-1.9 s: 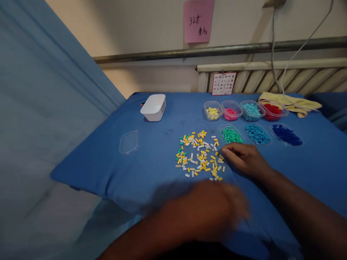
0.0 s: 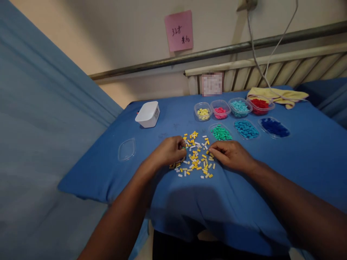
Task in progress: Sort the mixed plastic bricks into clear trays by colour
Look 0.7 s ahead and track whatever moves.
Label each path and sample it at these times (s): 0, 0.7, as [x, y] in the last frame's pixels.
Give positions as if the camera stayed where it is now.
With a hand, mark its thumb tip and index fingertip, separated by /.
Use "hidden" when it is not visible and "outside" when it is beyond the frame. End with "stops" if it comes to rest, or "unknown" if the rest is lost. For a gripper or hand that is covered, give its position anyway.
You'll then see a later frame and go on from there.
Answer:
left hand: [184, 153]/[185, 150] [209, 125]/[213, 124]

